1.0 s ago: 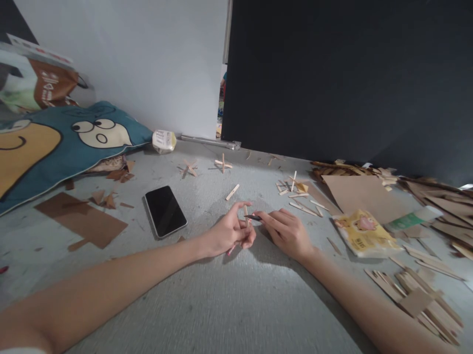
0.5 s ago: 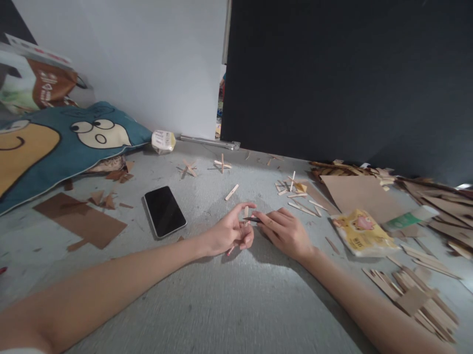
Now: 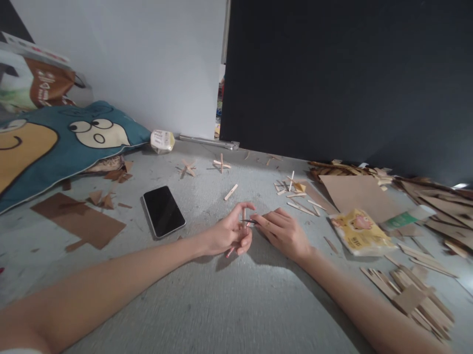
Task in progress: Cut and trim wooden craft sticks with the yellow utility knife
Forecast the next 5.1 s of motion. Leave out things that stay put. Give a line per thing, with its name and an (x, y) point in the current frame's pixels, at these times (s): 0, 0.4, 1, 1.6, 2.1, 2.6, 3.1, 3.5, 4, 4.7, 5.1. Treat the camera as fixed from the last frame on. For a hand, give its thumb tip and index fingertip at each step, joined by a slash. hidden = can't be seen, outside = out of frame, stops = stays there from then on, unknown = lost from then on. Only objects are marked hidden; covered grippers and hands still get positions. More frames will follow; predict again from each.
yellow utility knife: (253, 222) (254, 221) (254, 222) (270, 224) (279, 220) (272, 255) (271, 262) (267, 260) (267, 260) (261, 254) (263, 257)
plain wooden craft stick: (245, 218) (244, 218) (244, 218) (250, 225) (258, 228) (252, 240) (258, 236) stops
red-and-white patterned stick: (232, 250) (232, 252) (231, 252) (249, 218) (240, 210) (234, 216) stops
left hand: (256, 234)/(256, 211) (255, 237)/(254, 214) (254, 240)/(254, 215) (253, 215)/(241, 216) (255, 229)/(247, 242) (249, 240)/(246, 250) (250, 237)/(245, 249) stops
right hand: (259, 224)/(249, 219) (260, 224)/(250, 219) (259, 224)/(247, 218) (249, 228)/(254, 234) (268, 226)/(271, 227) (277, 263)/(266, 243) (275, 273)/(264, 241) (272, 273)/(261, 242) (272, 274)/(261, 242) (266, 272)/(256, 240) (267, 272)/(258, 240)

